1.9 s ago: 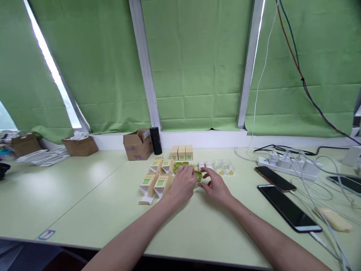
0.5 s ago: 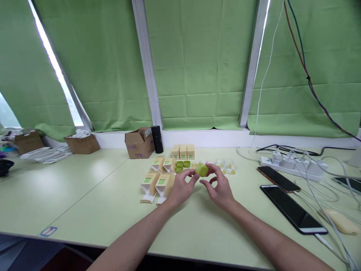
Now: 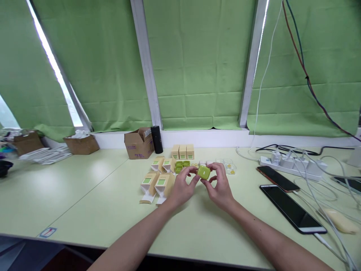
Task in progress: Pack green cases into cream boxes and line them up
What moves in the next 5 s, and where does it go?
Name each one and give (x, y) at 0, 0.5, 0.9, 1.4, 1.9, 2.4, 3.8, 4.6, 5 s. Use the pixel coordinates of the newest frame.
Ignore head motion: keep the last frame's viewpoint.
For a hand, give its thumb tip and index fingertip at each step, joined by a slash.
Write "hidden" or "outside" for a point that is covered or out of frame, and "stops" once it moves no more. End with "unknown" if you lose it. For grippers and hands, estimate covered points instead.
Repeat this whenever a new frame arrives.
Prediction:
green plastic case: (204, 172) (203, 174) (199, 174) (185, 165) (186, 165) (189, 166) (196, 172) (199, 176) (200, 177)
small metal prong piece: hidden hidden hidden hidden hidden (197, 184) (203, 173) hidden hidden
left hand: (199, 175)/(199, 171) (198, 181)/(202, 167) (196, 181)/(202, 168) (188, 171)/(182, 160) (190, 171)/(182, 160) (191, 173)/(186, 162) (197, 179)/(195, 167) (199, 182)/(200, 170) (200, 183)/(201, 171)
right hand: (204, 179)/(206, 168) (203, 180)/(204, 169) (200, 180)/(202, 166) (204, 178)/(197, 175) (200, 173)/(196, 173) (202, 181)/(196, 179) (203, 174)/(203, 172) (206, 175)/(202, 175) (206, 175)/(202, 178)

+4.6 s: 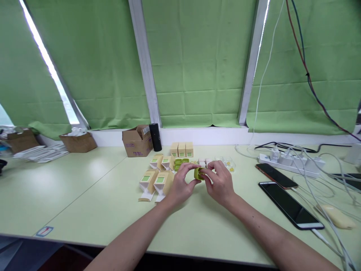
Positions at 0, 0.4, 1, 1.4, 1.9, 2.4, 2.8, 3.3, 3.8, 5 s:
left hand: (198, 179)/(200, 168) (199, 181)/(201, 169) (198, 181)/(201, 170) (198, 181)/(201, 169) (197, 177)/(198, 165) (195, 172)/(196, 170) (197, 172)/(196, 176) (197, 171)/(196, 177) (196, 171)/(195, 176) (196, 179)/(197, 164)
right hand: (206, 173)/(201, 173) (206, 173)/(201, 175) (204, 174)/(200, 177) (204, 174)/(201, 176) (205, 178)/(198, 164) stops

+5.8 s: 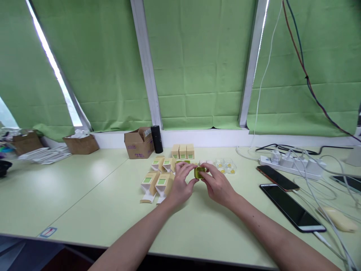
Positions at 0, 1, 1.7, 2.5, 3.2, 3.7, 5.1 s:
green plastic case: (199, 172) (202, 169) (202, 171) (196, 170) (193, 170) stops
left hand: (197, 178)/(199, 167) (194, 176)/(196, 164) (196, 179)/(200, 165) (196, 177)/(195, 166) (195, 176)/(191, 165) stops
right hand: (206, 178)/(196, 173) (206, 174)/(203, 169) (207, 167)/(205, 173) (209, 169)/(211, 172) (213, 169)/(210, 165) (213, 166)/(211, 163) (203, 169)/(204, 164)

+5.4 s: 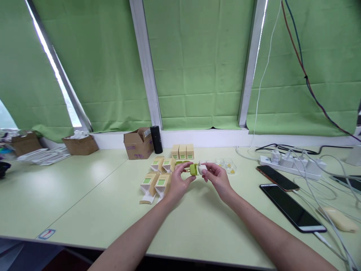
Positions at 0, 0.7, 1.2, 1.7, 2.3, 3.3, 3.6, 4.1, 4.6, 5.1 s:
small white bulb insert: (202, 169) (202, 173) (202, 173) (201, 172) (198, 173) (198, 173) (197, 174) (196, 174) (196, 173) (201, 168)
left hand: (195, 176)/(192, 164) (198, 181)/(196, 168) (198, 180)/(197, 168) (198, 178)/(198, 163) (197, 172)/(198, 165) (197, 173)/(197, 165) (202, 176)/(198, 163) (201, 175)/(198, 164) (200, 173)/(198, 163) (190, 170)/(190, 161)
right hand: (202, 169)/(201, 166) (199, 171)/(199, 170) (200, 171)/(198, 166) (199, 170)/(201, 170) (198, 178)/(196, 168) (200, 176)/(194, 168) (203, 177)/(195, 168) (202, 177)/(194, 169) (201, 177)/(194, 167) (199, 173)/(202, 165)

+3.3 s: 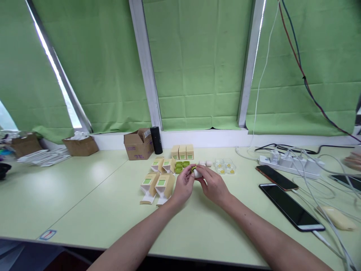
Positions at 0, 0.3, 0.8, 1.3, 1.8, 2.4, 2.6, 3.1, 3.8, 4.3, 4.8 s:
green plastic case: (193, 171) (193, 173) (192, 174) (192, 173) (196, 170) (198, 173) (197, 174) (193, 168) (189, 163) (187, 163) (190, 165)
small white bulb insert: (197, 173) (197, 174) (196, 174) (196, 173) (201, 168) hidden hidden hidden (192, 167) stops
clear plastic cover: hidden hidden hidden hidden hidden hidden hidden hidden (213, 166) (207, 169) (201, 172)
left hand: (197, 173)/(196, 165) (201, 176)/(198, 163) (201, 175)/(198, 164) (200, 173)/(197, 163) (190, 170)/(190, 161) (194, 177)/(201, 167) (195, 177)/(200, 166) (194, 173)/(192, 163) (190, 167)/(186, 161) (188, 165)/(187, 161) (190, 166)/(191, 165)
right hand: (199, 176)/(194, 168) (202, 177)/(195, 168) (201, 177)/(194, 170) (200, 177)/(193, 167) (199, 173)/(201, 165) (201, 167)/(199, 171) (204, 167)/(200, 174) (223, 170)/(220, 164) (210, 166)/(213, 166) (209, 167)/(210, 162) (201, 173)/(205, 164)

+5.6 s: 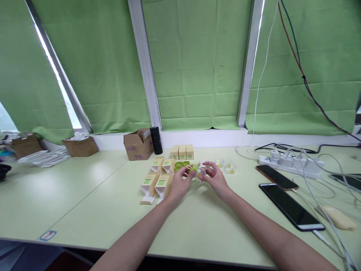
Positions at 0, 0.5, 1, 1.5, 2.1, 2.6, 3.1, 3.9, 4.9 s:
green plastic case: (195, 169) (196, 172) (198, 170) (198, 171) (200, 169) (202, 168) (201, 172) (200, 175) (200, 177)
cream box with green label: (163, 185) (163, 185) (163, 185) (163, 185) (163, 185) (163, 185) (166, 194) (168, 188) (195, 158)
left hand: (196, 170)/(195, 168) (199, 173)/(197, 170) (196, 173)/(194, 166) (197, 175)/(196, 168) (193, 170)/(193, 164) (187, 168)/(188, 165) (176, 167)/(173, 168) (173, 183)/(167, 171) (195, 169)/(195, 161)
right hand: (198, 177)/(204, 165) (199, 178)/(201, 165) (199, 176)/(201, 165) (199, 175)/(200, 168) (205, 170)/(202, 165) (207, 169)/(206, 163) (202, 177)/(207, 165) (202, 182)/(201, 169) (199, 169)/(201, 164)

